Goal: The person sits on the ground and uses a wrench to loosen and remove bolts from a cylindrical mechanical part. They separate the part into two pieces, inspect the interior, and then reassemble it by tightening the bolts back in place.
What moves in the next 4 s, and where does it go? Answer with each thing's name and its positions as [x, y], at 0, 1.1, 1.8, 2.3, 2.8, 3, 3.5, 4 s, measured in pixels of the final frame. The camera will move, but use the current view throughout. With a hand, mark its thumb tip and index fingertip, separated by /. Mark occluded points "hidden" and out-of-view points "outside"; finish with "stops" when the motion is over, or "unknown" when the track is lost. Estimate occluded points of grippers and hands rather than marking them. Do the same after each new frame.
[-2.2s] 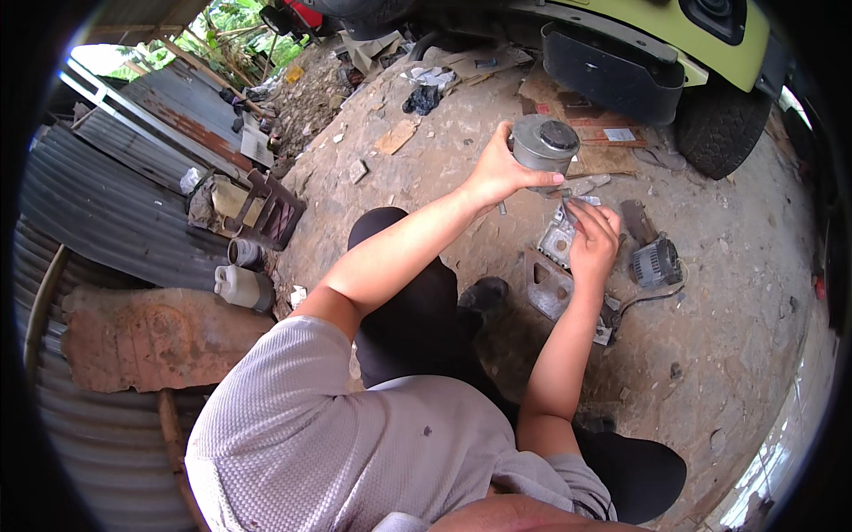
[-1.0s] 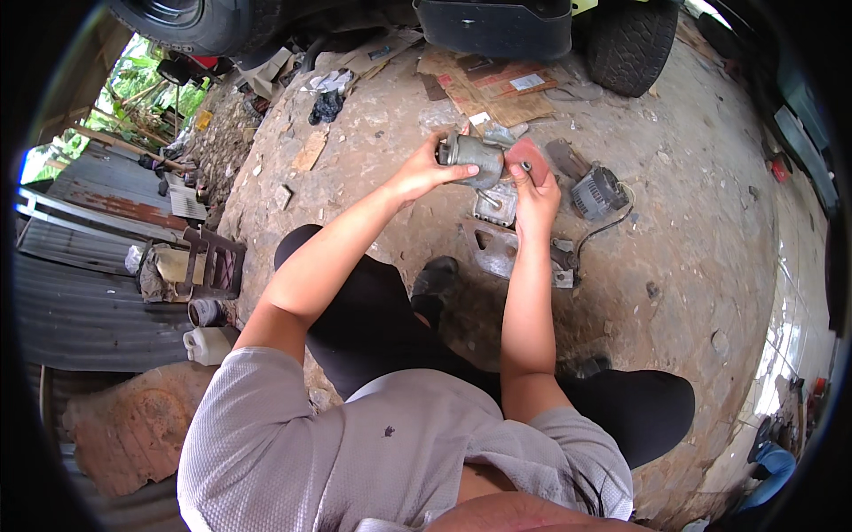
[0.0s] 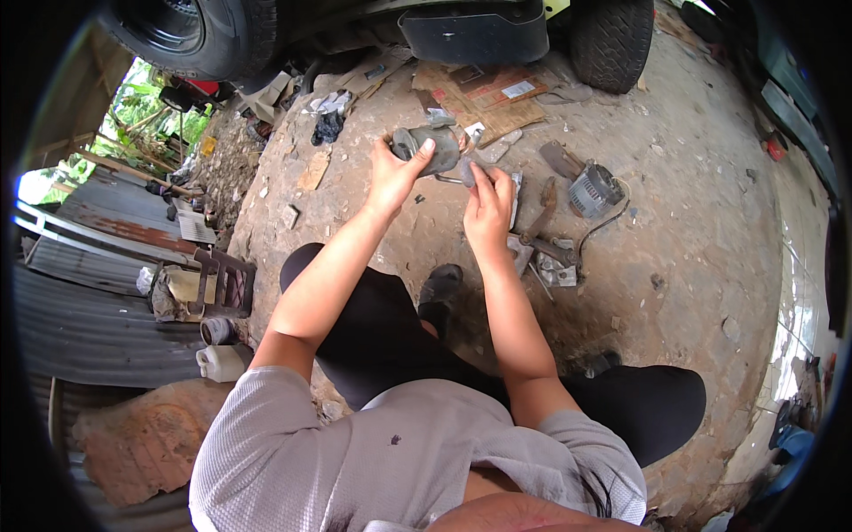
grey metal reservoir canister with pipes: [430, 149] [434, 178] [436, 178] [427, 172] [433, 172] [427, 170] [432, 178] [433, 167]
red sandpaper piece: [469, 172] [454, 171] [450, 167] [444, 167] [455, 159] [448, 166] [453, 161] [448, 166]
round black reservoir cap: [399, 146] [411, 171] [414, 170] [403, 158] [409, 159] [402, 158] [411, 161] [410, 153]
left hand: [437, 147]/[403, 137] [440, 165]/[417, 172] [447, 167]/[420, 166] [435, 159]/[415, 157] [438, 156]/[419, 155] [437, 152]/[413, 152] [438, 159]/[415, 155] [440, 157]/[419, 149]
right hand: [474, 190]/[471, 163] [463, 195]/[462, 163] [457, 193]/[459, 158] [452, 197]/[453, 165] [459, 192]/[457, 162] stops

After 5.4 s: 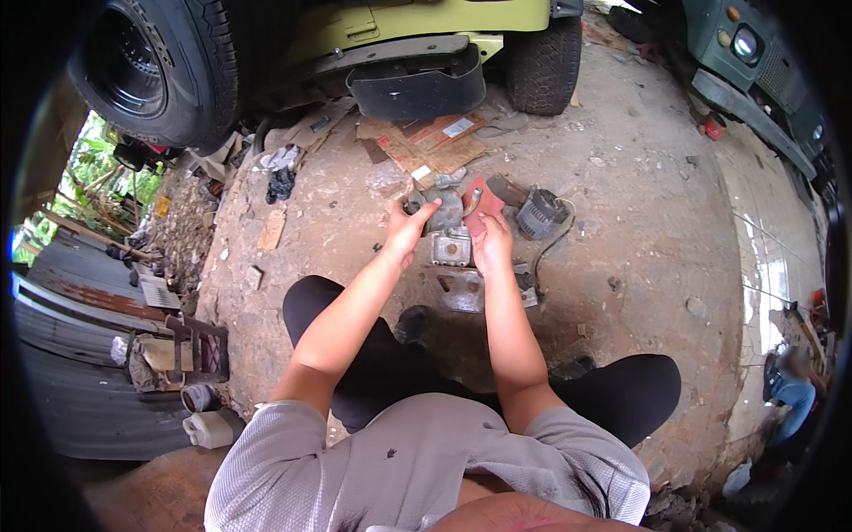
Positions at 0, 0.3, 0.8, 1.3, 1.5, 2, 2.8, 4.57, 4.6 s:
grey metal reservoir canister with pipes: [442, 210] [450, 208] [447, 193] [498, 225] [503, 248] [482, 247] [462, 250] [467, 255] [468, 255]
red sandpaper piece: [482, 205] [503, 197] [488, 215] [539, 236] [540, 263] [517, 262] [498, 267] [511, 260] [510, 260]
round black reservoir cap: [413, 205] [424, 201] [417, 192] [475, 215] [481, 230] [456, 230] [438, 237] stops
left hand: [438, 202]/[417, 198] [453, 207]/[421, 184] [441, 190]/[418, 178] [496, 223]/[472, 200] [499, 239]/[481, 215] [476, 231]/[465, 222] [451, 232]/[444, 226] [454, 239]/[446, 236] [455, 239]/[446, 237]
right hand: [480, 217]/[476, 199] [502, 212]/[500, 196] [493, 217]/[490, 199] [536, 251]/[539, 230] [537, 274]/[539, 252] [517, 274]/[515, 251] [499, 277]/[500, 257] stops

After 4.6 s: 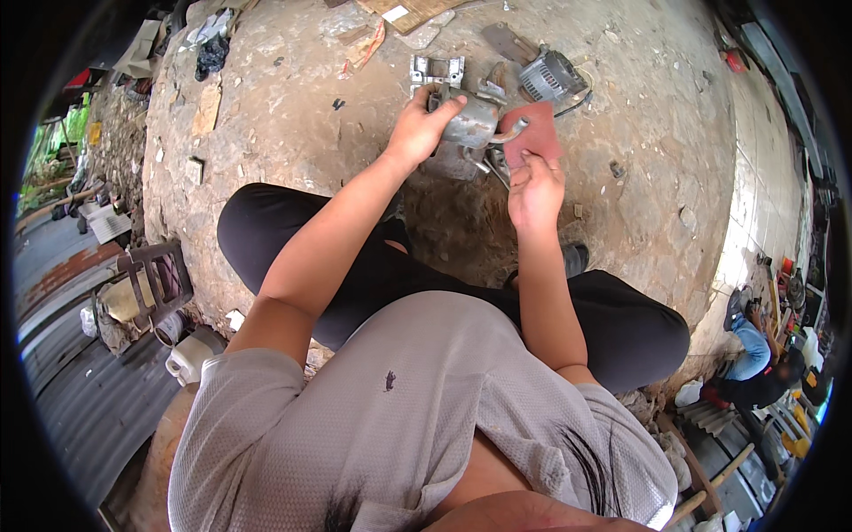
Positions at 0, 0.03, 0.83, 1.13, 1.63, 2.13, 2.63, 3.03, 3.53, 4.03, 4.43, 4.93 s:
red sandpaper piece: [530, 134] [529, 134] [531, 137] [537, 138] [511, 149] [517, 147] [530, 139] [542, 132] [513, 131] [507, 124] [497, 126] [517, 133]
left hand: [458, 99]/[438, 92] [459, 100]/[439, 93] [469, 104]/[446, 99] [469, 107]/[446, 98] [465, 105]/[443, 95] [468, 109]/[442, 95] [464, 103]/[444, 94] [441, 86]/[448, 97] [440, 88]/[469, 104] [443, 93]/[468, 110] [441, 94]/[466, 108] [434, 86]/[472, 101]
right hand: [515, 156]/[519, 132] [514, 156]/[517, 132] [524, 157]/[528, 133] [523, 159]/[528, 136] [509, 162]/[517, 137] [506, 159]/[508, 141] [517, 159]/[519, 147] [530, 156]/[533, 131] [520, 164]/[502, 135] [506, 166]/[491, 138] [507, 166]/[494, 138] [525, 156]/[519, 131]

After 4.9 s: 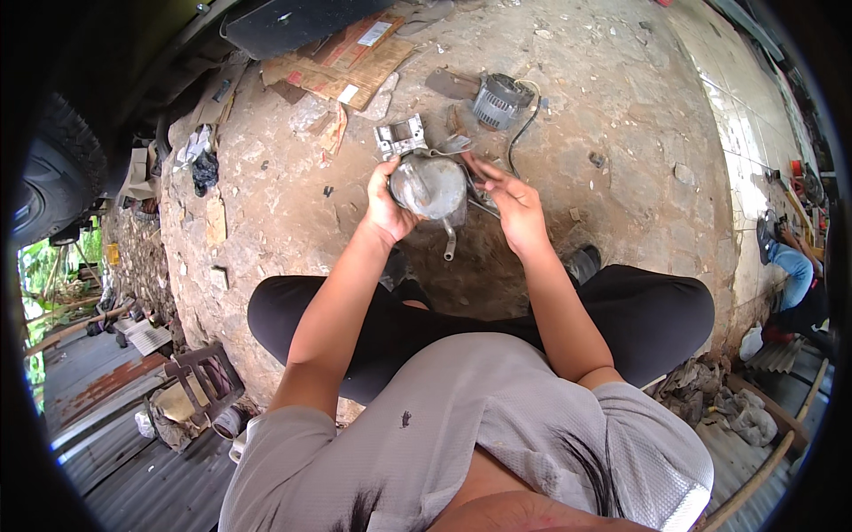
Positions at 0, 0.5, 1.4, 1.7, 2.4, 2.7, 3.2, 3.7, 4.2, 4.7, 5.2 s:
grey metal reservoir canister with pipes: [429, 186] [399, 172] [427, 182] [427, 181] [392, 151] [396, 167] [467, 189] [468, 157] [481, 170] [437, 228] [415, 247]
red sandpaper piece: [474, 169] [485, 162] [474, 175] [472, 182] [472, 138] [470, 156] [531, 189] [513, 178] [524, 192] [475, 239] [467, 245]
round black reservoir cap: hidden hidden hidden hidden hidden hidden hidden hidden [425, 179] [413, 235] [398, 249]
left hand: [390, 155]/[429, 155] [371, 159]/[424, 154] [403, 174]/[446, 175] [401, 175]/[443, 177] [368, 143]/[407, 135] [379, 164]/[419, 159] [455, 184]/[491, 175] [450, 158]/[460, 150] [479, 173]/[478, 164] [452, 228]/[448, 217] [424, 245]/[443, 236]
right hand: [489, 187]/[475, 167] [498, 188]/[486, 180] [478, 188]/[468, 162] [479, 193]/[466, 169] [466, 168]/[444, 125] [460, 179]/[445, 138] [519, 191]/[512, 173] [542, 198]/[509, 159] [539, 208]/[512, 172] [491, 255]/[470, 243] [485, 261]/[468, 248]

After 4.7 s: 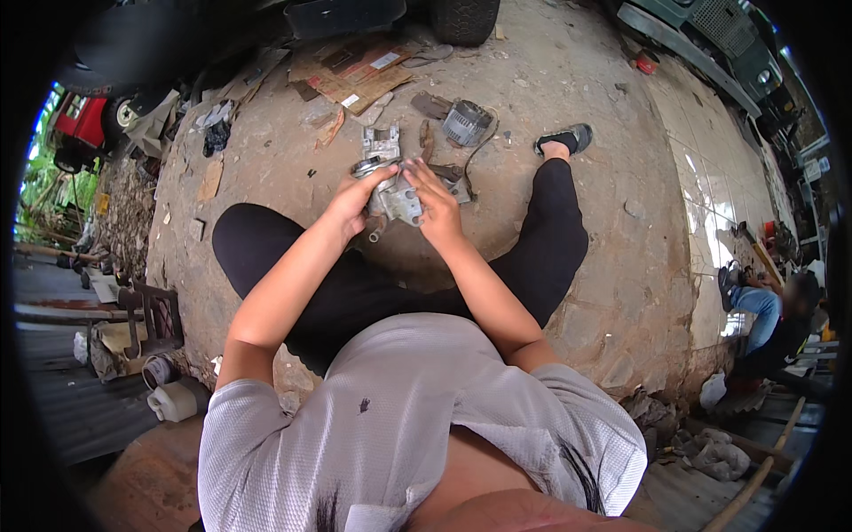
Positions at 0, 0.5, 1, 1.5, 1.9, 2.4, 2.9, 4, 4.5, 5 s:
grey metal reservoir canister with pipes: [389, 194] [385, 206] [368, 209] [435, 211] [411, 235] [411, 234] [421, 233] stops
red sandpaper piece: [409, 177] [424, 180] [449, 176] [502, 209] [536, 191] [536, 195] [446, 211] [444, 245] stops
round black reservoir cap: [363, 169] [350, 179] [337, 190] [433, 202] [409, 223] [406, 223] [418, 204] [396, 193] [395, 200] [391, 200]
left hand: [392, 165]/[394, 166] [370, 177]/[388, 184] [362, 182]/[366, 183] [452, 222]/[422, 187] [427, 236]/[402, 219] [423, 233]/[394, 221] [431, 203]/[420, 196] [385, 196]/[395, 190] [382, 198]/[394, 196] [375, 201]/[393, 191]
right hand: [422, 199]/[402, 173] [417, 206]/[401, 179] [445, 185]/[437, 165] [507, 221]/[508, 215] [540, 198]/[543, 194] [542, 202]/[544, 198] [465, 225]/[461, 217] [453, 254]/[456, 245] [448, 224]/[455, 221] [449, 223]/[456, 220]

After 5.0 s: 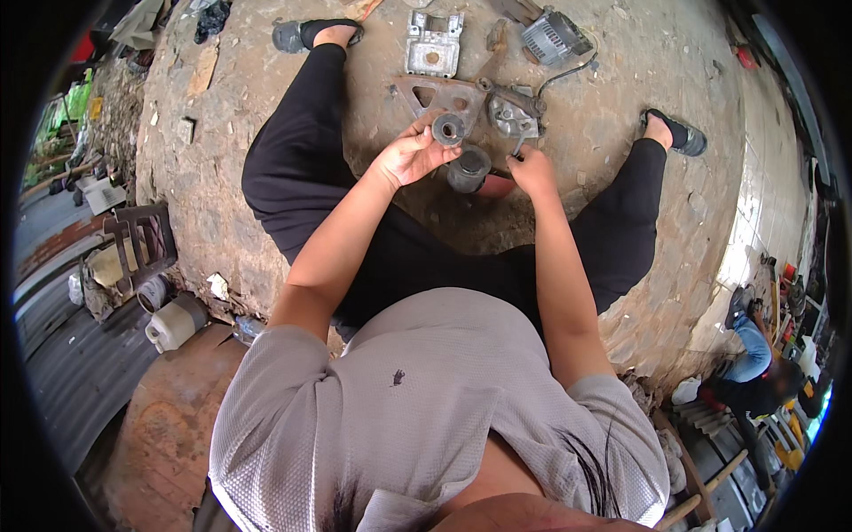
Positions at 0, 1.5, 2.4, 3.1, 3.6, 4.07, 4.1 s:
round black reservoir cap: [447, 129] [454, 143] [453, 144] [456, 141] [460, 143] [467, 147] [468, 145]
thin silver metal tool: [519, 145] [520, 151] [517, 151] [511, 155] [519, 152] [505, 166] [508, 164]
left hand: [425, 129]/[450, 115] [445, 128]/[455, 131] [449, 130]/[458, 132] [450, 129]/[457, 130] [455, 138]/[456, 131] [467, 149]/[457, 127] [468, 149]/[458, 127]
right hand: [507, 156]/[514, 153] [500, 147]/[497, 144] [498, 148]/[493, 144] [497, 151]/[490, 147] [504, 143]/[494, 143] [474, 163]/[483, 132] [475, 162]/[485, 132]

